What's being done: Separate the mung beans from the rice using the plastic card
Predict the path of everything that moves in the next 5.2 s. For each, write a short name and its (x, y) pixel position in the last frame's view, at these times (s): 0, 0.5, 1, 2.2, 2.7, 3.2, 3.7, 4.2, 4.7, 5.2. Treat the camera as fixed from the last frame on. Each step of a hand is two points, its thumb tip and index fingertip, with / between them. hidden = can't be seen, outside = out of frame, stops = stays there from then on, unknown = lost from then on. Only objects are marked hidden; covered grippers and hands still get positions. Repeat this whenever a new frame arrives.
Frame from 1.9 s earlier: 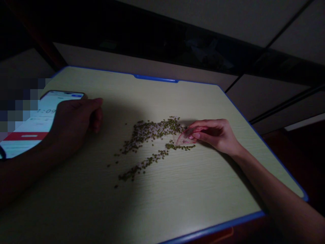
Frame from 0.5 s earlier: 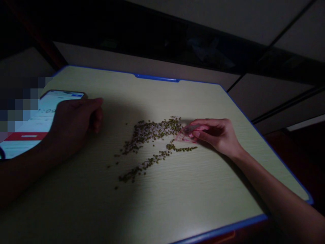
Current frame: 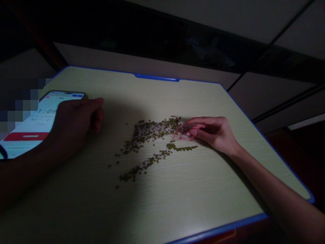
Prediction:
pink transparent plastic protractor: (184, 134) (186, 139) (186, 136) (186, 141) (185, 138) (184, 134) (184, 138) (185, 142) (183, 140) (180, 137)
right hand: (190, 134)/(185, 125) (193, 136)/(189, 130) (191, 135)/(186, 128) (193, 139)/(188, 131) (192, 137)/(187, 129) (190, 133)/(186, 124) (192, 138)/(187, 129) (192, 141)/(187, 132) (189, 138)/(183, 131) (188, 136)/(183, 129)

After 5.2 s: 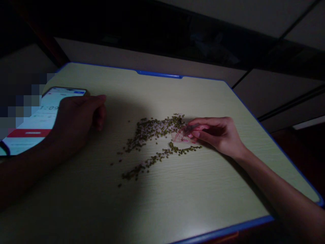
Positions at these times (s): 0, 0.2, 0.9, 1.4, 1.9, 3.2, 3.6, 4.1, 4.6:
pink transparent plastic protractor: (184, 136) (184, 136) (185, 132) (183, 131) (182, 131) (184, 141) (186, 144) (186, 147) (186, 141)
small batch of green mung beans: (185, 150) (185, 150) (185, 150) (185, 150) (185, 150) (184, 151) (185, 154) (186, 159) (186, 158)
right hand: (192, 134)/(187, 127) (191, 136)/(186, 128) (191, 133)/(187, 124) (189, 130)/(185, 122) (188, 132)/(184, 123) (192, 139)/(186, 132) (193, 144)/(186, 140) (193, 146)/(185, 140) (193, 142)/(186, 132)

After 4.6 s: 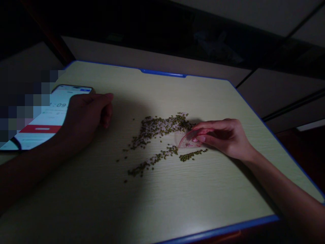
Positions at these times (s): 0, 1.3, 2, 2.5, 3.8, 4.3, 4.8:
pink transparent plastic protractor: (190, 140) (186, 142) (184, 144) (180, 149) (186, 167) (182, 188) (204, 198)
small batch of green mung beans: (190, 156) (190, 156) (190, 156) (187, 157) (196, 179) (193, 185) (210, 194)
right hand: (197, 140)/(190, 131) (194, 142)/(188, 132) (192, 144)/(185, 135) (188, 147)/(179, 142) (192, 164)/(181, 163) (189, 183)/(179, 190) (204, 190)/(196, 201)

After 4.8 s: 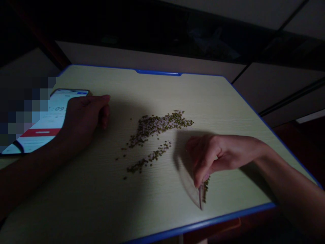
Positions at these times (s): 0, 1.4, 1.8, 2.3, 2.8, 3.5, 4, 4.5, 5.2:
pink transparent plastic protractor: (200, 190) (207, 143) (203, 161) (201, 166) (200, 174) (214, 193) (203, 197) (230, 204) (222, 187)
small batch of green mung beans: (207, 186) (215, 174) (217, 183) (215, 188) (222, 196) (233, 212) (249, 227) (249, 227) (238, 221)
orange plastic tray: hidden (212, 223) (212, 223) (212, 223) (212, 223) (212, 223) (214, 214) (216, 208) (230, 221)
left hand: (110, 99)/(107, 113) (109, 99)/(107, 114) (110, 100)/(107, 116) (110, 99)/(107, 114) (110, 101)/(105, 126) outside unknown
right hand: (200, 182)/(193, 193) (211, 144)/(205, 136) (211, 163)/(204, 151) (210, 168)/(203, 156) (208, 172)/(198, 162) (219, 186)/(209, 184) (216, 193)/(208, 193) (238, 196)/(230, 199) (225, 184)/(209, 177)

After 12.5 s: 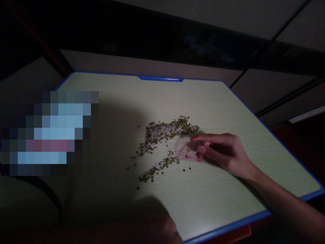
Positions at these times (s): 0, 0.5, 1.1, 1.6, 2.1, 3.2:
pink transparent plastic protractor: (189, 152) (192, 157) (193, 164) (194, 156) (193, 166) (192, 156)
right hand: (198, 149)/(189, 144) (199, 153)/(190, 147) (201, 159)/(192, 153) (202, 152)/(193, 145) (200, 161)/(190, 156) (202, 153)/(194, 146)

